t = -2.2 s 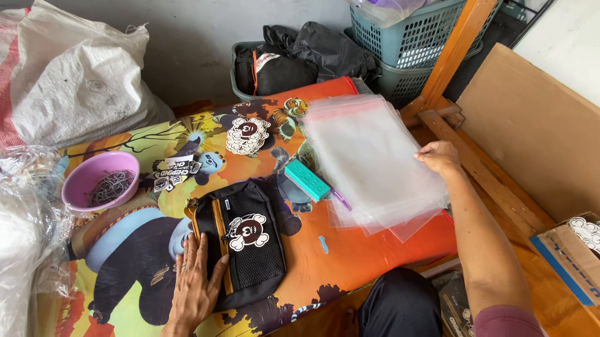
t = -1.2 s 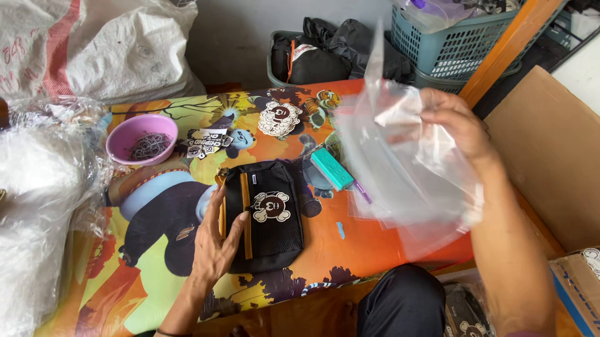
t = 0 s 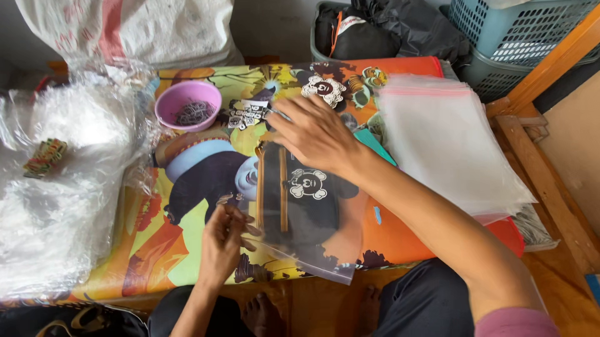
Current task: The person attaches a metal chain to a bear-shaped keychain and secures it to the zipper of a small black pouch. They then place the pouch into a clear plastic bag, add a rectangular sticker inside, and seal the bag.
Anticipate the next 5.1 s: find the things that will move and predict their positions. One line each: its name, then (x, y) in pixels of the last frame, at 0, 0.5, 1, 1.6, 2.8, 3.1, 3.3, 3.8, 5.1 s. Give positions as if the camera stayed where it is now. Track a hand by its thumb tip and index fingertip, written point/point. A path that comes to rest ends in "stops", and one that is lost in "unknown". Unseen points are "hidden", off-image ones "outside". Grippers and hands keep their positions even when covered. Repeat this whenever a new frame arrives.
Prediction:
black pouch with tan zippers and bear keychain: (298, 195) (298, 195) (298, 195) (298, 195) (297, 191) (315, 202) (346, 235) (399, 300) (324, 246)
clear plastic zip bag: (305, 206) (300, 187) (300, 185) (302, 187) (296, 169) (299, 165) (299, 169) (316, 180) (299, 180)
left hand: (241, 216)/(243, 223) (263, 252)/(250, 225) (267, 253)/(269, 251) (276, 250)/(275, 246) (241, 192)/(248, 165) (240, 192)/(244, 164) (242, 185)/(244, 158) (266, 233)/(284, 211) (270, 249)/(294, 233)
right hand: (273, 137)/(274, 120) (331, 253)/(331, 248) (338, 238)/(341, 236) (353, 239)/(338, 233) (303, 176)/(321, 167) (330, 187)/(330, 184) (355, 217)/(354, 207) (431, 295)/(407, 257) (344, 241)/(361, 216)

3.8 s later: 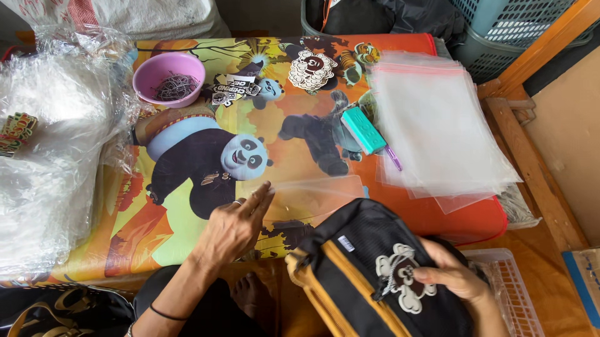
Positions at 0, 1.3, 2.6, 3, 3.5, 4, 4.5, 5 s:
black pouch with tan zippers and bear keychain: (384, 276) (311, 225) (290, 164) (284, 154) (288, 152) (288, 152) (290, 155) (288, 149)
clear plastic zip bag: (305, 159) (287, 158) (287, 158) (284, 154) (281, 153) (294, 165) (295, 162) (290, 165)
left hand: (253, 212)/(272, 191) (257, 229)/(281, 213) (243, 232)/(279, 210) (246, 223)/(266, 200) (244, 224)/(250, 222) (257, 229)/(255, 230) (255, 226)/(256, 221) (276, 208)/(267, 186)
right hand: (416, 272)/(393, 236) (332, 220)/(350, 196) (298, 217)/(292, 190) (307, 206)/(280, 179) (324, 204)/(324, 180) (329, 260)/(331, 256) (276, 236)/(278, 196) (302, 212)/(299, 192)

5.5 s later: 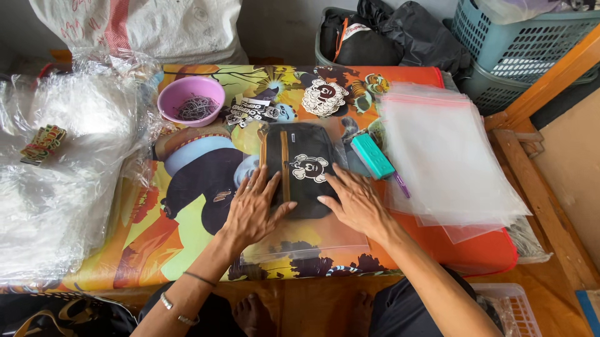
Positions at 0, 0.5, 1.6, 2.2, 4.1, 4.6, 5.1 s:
rectangular CHIPIND sticker: (256, 102) (256, 102) (256, 102) (256, 102) (255, 100) (263, 93) (285, 170)
left hand: (294, 204)/(279, 172) (294, 211)/(280, 171) (276, 265)/(283, 238) (259, 282)/(271, 254) unknown
right hand: (322, 199)/(325, 175) (327, 206)/(323, 178) (342, 259)/(338, 239) (330, 268)/(329, 252) (259, 104)/(268, 98) (273, 95)/(276, 93) (299, 176)/(304, 173)

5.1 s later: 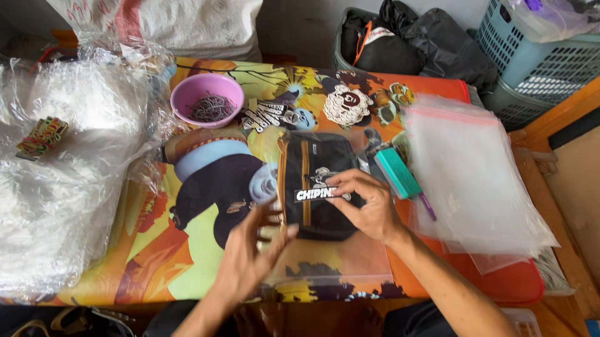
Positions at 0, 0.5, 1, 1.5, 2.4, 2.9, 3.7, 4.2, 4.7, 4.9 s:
clear plastic zip bag: (322, 204) (322, 204) (322, 204) (322, 204) (324, 200) (327, 202) (332, 198) stops
rectangular CHIPIND sticker: (317, 194) (347, 224) (349, 211) (377, 245) (356, 308) (355, 293) (319, 235) (298, 182) (302, 172) (301, 172)
left hand: (295, 229)/(281, 196) (324, 232)/(320, 230) (334, 244)/(321, 230) (304, 276)/(297, 277) (301, 272)/(301, 272) (304, 264)/(305, 265) (313, 275)/(326, 257) (314, 277)/(332, 256) (313, 276)/(332, 258) (312, 276)/(324, 265)
right hand: (328, 198)/(335, 196) (340, 226)/(345, 201) (342, 211)/(348, 199) (370, 245)/(373, 240) (349, 309)/(347, 313) (355, 296)/(346, 298) (323, 250)/(308, 227) (298, 187)/(296, 171) (284, 206)/(292, 183) (282, 213)/(291, 183)

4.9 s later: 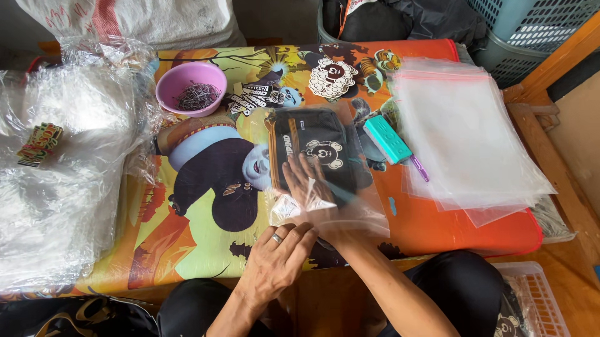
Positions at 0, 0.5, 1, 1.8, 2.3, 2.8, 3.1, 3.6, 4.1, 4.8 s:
black pouch with tan zippers and bear keychain: (312, 156) (317, 168) (312, 154) (314, 160) stops
clear plastic zip bag: (320, 168) (326, 186) (316, 171) (308, 176) (313, 175) (310, 177) (312, 180) (313, 178) (310, 176) (326, 176)
left hand: (303, 241)/(314, 229) (321, 267)/(293, 243) (305, 235)/(289, 191) (271, 202)/(245, 187) (262, 181)/(251, 166) (253, 178)/(255, 167) (258, 168)/(255, 166) (261, 198)/(253, 184) (260, 195)/(254, 180) (319, 195)/(295, 160)
right hand: (279, 192)/(284, 162) (298, 237)/(302, 199) (288, 220)/(295, 181) (350, 244)/(351, 208) (359, 174)/(359, 157) (359, 176)/(354, 171) (347, 146)/(345, 140) (351, 105)/(355, 90) (276, 127)/(278, 110) (329, 194)/(328, 156)

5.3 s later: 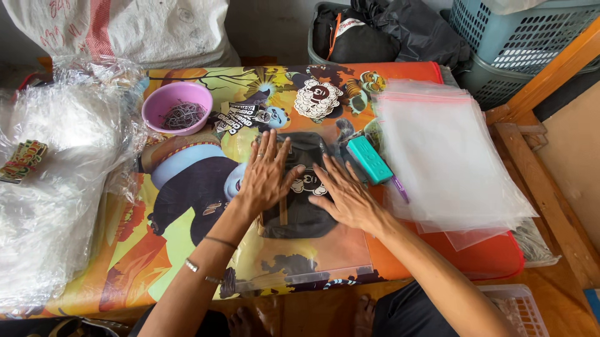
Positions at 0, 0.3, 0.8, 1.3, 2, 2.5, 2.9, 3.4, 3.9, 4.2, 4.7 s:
clear plastic zip bag: (301, 203) (301, 203) (301, 203) (301, 203) (301, 203) (301, 203) (301, 203) (301, 203) (298, 189) stops
left hand: (306, 168)/(289, 139) (297, 163)/(278, 133) (293, 167)/(260, 133) (301, 192)/(275, 148) (292, 286)/(282, 229) (286, 304)/(278, 263) (272, 238)/(273, 210) (299, 291)/(294, 248) (275, 284)/(274, 259) (294, 276)/(295, 255) (292, 276)/(300, 256)
right hand: (310, 200)/(313, 166) (305, 157)/(314, 129) (303, 161)/(312, 132) (299, 183)/(308, 146) (333, 264)/(332, 216) (330, 284)/(330, 252) (319, 237)/(318, 216) (301, 285)/(300, 252) (348, 266)/(344, 253) (351, 261)/(340, 249) (348, 255)/(344, 255)

